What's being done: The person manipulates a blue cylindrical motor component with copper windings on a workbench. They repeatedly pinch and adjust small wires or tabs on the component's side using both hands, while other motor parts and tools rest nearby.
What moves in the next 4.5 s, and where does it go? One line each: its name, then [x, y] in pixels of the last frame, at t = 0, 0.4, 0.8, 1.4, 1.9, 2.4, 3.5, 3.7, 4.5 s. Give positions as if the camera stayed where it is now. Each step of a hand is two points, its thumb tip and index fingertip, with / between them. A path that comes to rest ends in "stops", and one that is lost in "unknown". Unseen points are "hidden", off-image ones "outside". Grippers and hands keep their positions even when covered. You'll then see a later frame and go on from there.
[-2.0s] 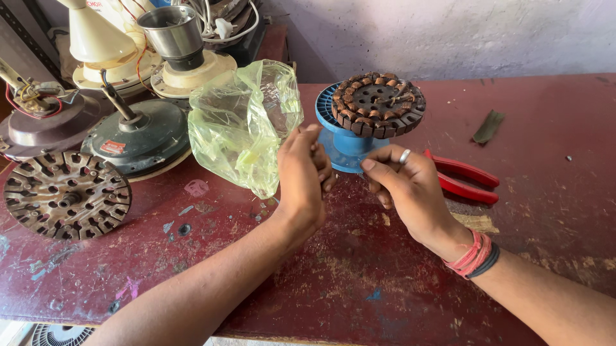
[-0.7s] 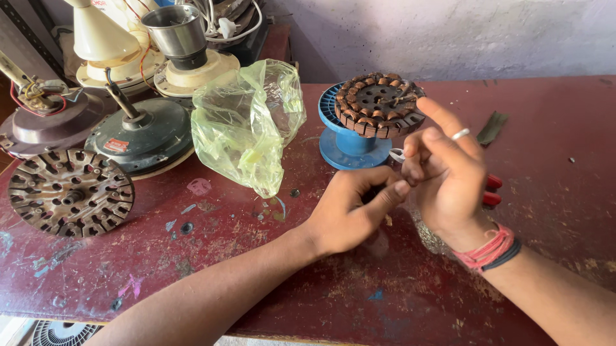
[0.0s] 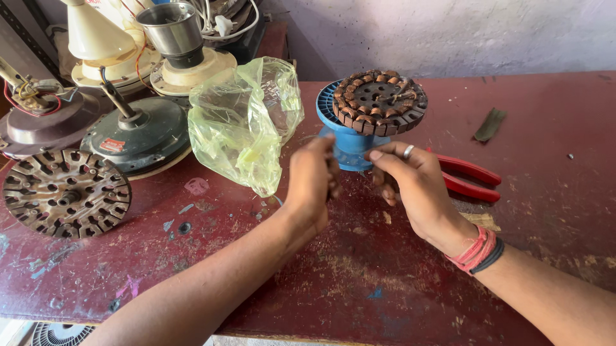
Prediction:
thin copper wire bundle: [330, 181] [364, 189] [350, 184] [369, 191] [364, 184] [342, 194] [354, 190] hidden hidden
left hand: [330, 139]/[333, 154] [382, 168]/[375, 175] [356, 143]/[370, 156] [388, 198]/[395, 194] [386, 185]/[391, 181] [339, 147]/[375, 171] [362, 151]/[366, 172] [380, 168]/[362, 202] [387, 169]/[394, 184]
right hand: [379, 158]/[370, 162] [412, 139]/[405, 146] [362, 196]/[347, 193] [385, 153]/[381, 152] [405, 140]/[393, 138] [355, 192]/[346, 178] [391, 154]/[384, 154] [397, 148]/[393, 154] [398, 144]/[388, 143]

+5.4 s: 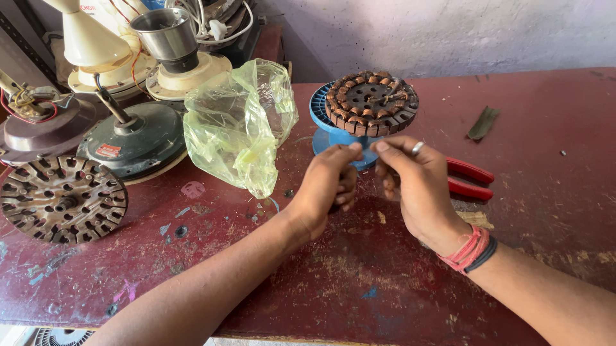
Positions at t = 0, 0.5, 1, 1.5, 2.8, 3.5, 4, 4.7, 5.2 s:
thin copper wire bundle: [336, 204] [319, 176] hidden hidden [345, 186] [326, 189] hidden hidden hidden
left hand: [353, 145]/[360, 162] [324, 148]/[308, 159] [346, 162]/[345, 170] [358, 187]/[349, 190] [338, 160]/[360, 161] [321, 144]/[317, 168] [336, 154]/[327, 184] [354, 175]/[349, 182] [357, 161]/[345, 188]
right hand: [383, 149]/[375, 150] [374, 159]/[370, 152] [364, 164]/[357, 167] [369, 161]/[365, 167] [361, 187]/[344, 171] [345, 175]/[349, 193] [353, 153]/[346, 152] [355, 155]/[353, 162] [382, 140]/[378, 147]

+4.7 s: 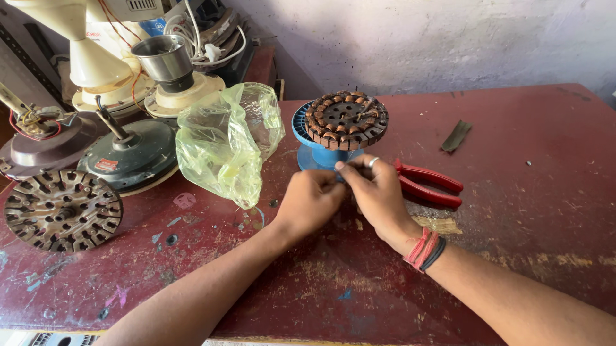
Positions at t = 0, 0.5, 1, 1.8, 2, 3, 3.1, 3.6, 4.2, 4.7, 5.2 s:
left hand: [340, 186]/[336, 192] [342, 172]/[331, 199] [345, 168]/[348, 179] [317, 157]/[336, 172] [340, 160]/[334, 178] [307, 153]/[314, 161] [306, 160]/[312, 158] [321, 159]/[343, 176] [331, 166]/[335, 171] [293, 150]/[296, 158] [295, 152]/[347, 181]
right hand: [340, 167]/[340, 173] [363, 153]/[359, 159] [381, 152]/[374, 156] [330, 191]/[326, 190] [325, 210]/[328, 208] [320, 228]/[312, 190] [323, 224]/[314, 191] [331, 233]/[332, 226] [335, 227]/[337, 217] [327, 199]/[322, 185] [331, 204]/[323, 198]

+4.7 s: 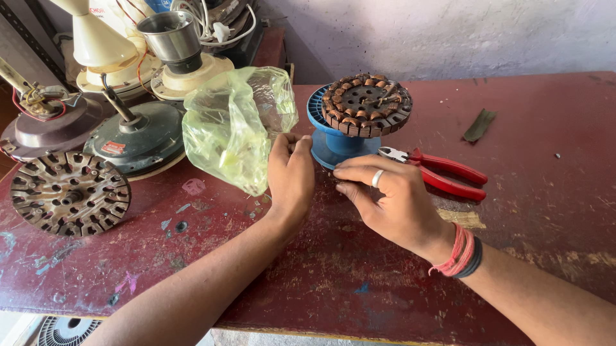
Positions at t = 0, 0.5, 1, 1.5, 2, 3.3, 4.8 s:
thin copper wire bundle: hidden [332, 189] [331, 186] [330, 182] [329, 197] hidden [360, 196]
left hand: [304, 137]/[307, 145] [306, 139]/[360, 170] [341, 142]/[361, 150] [337, 153]/[345, 142] [321, 142]/[350, 165] [354, 143]/[366, 166] [370, 177]/[369, 171]
right hand: [340, 189]/[335, 174] [344, 194]/[336, 188] [339, 201]/[339, 194] [339, 201]/[337, 177] [335, 215]/[328, 191] [346, 212]/[349, 208] [375, 159]/[357, 155]

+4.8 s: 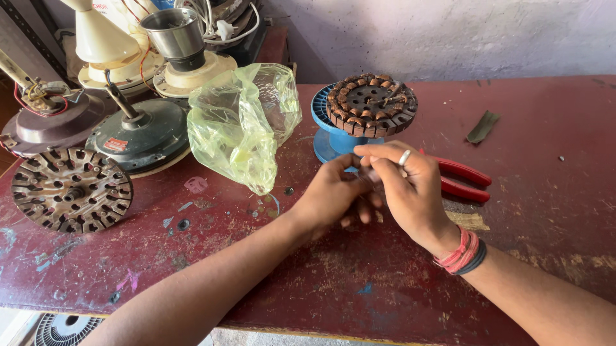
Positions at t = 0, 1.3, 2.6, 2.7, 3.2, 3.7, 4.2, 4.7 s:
thin copper wire bundle: [362, 196] hidden hidden hidden [338, 175] hidden hidden hidden
left hand: [372, 177]/[371, 172] [333, 132]/[320, 165] [356, 167]/[341, 182] [350, 147]/[348, 167] [339, 141]/[354, 147] [365, 180]/[374, 172] [352, 195]/[354, 196] [385, 201]/[373, 208]
right hand: [378, 159]/[360, 155] [366, 161]/[358, 153] [377, 157]/[371, 162] [360, 169]/[354, 175] [347, 190]/[345, 191] [367, 159]/[369, 162] [358, 162]/[349, 154] [365, 160]/[356, 169]

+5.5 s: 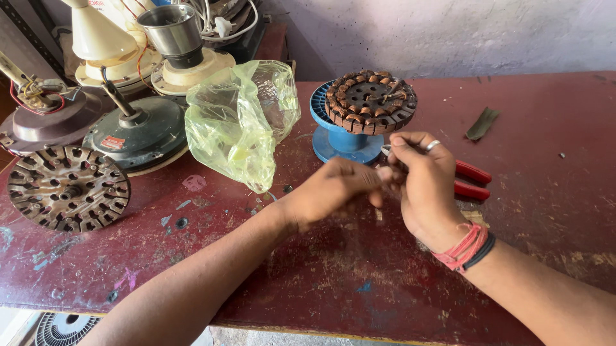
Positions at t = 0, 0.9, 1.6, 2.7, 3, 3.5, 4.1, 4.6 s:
thin copper wire bundle: hidden hidden hidden [339, 162] [337, 159] [349, 178] [340, 173] [338, 158]
left hand: [383, 176]/[376, 203] [350, 144]/[345, 169] [368, 175]/[355, 197] [347, 149]/[359, 146] [343, 153]/[353, 156] [362, 180]/[375, 173] [340, 144]/[352, 163] [342, 143]/[353, 140]
right hand: [399, 142]/[396, 142] [361, 168]/[354, 169] [380, 147]/[379, 151] [364, 167]/[360, 167] [366, 160]/[358, 164] [383, 148]/[376, 146] [356, 178]/[347, 166] [359, 169]/[353, 172]

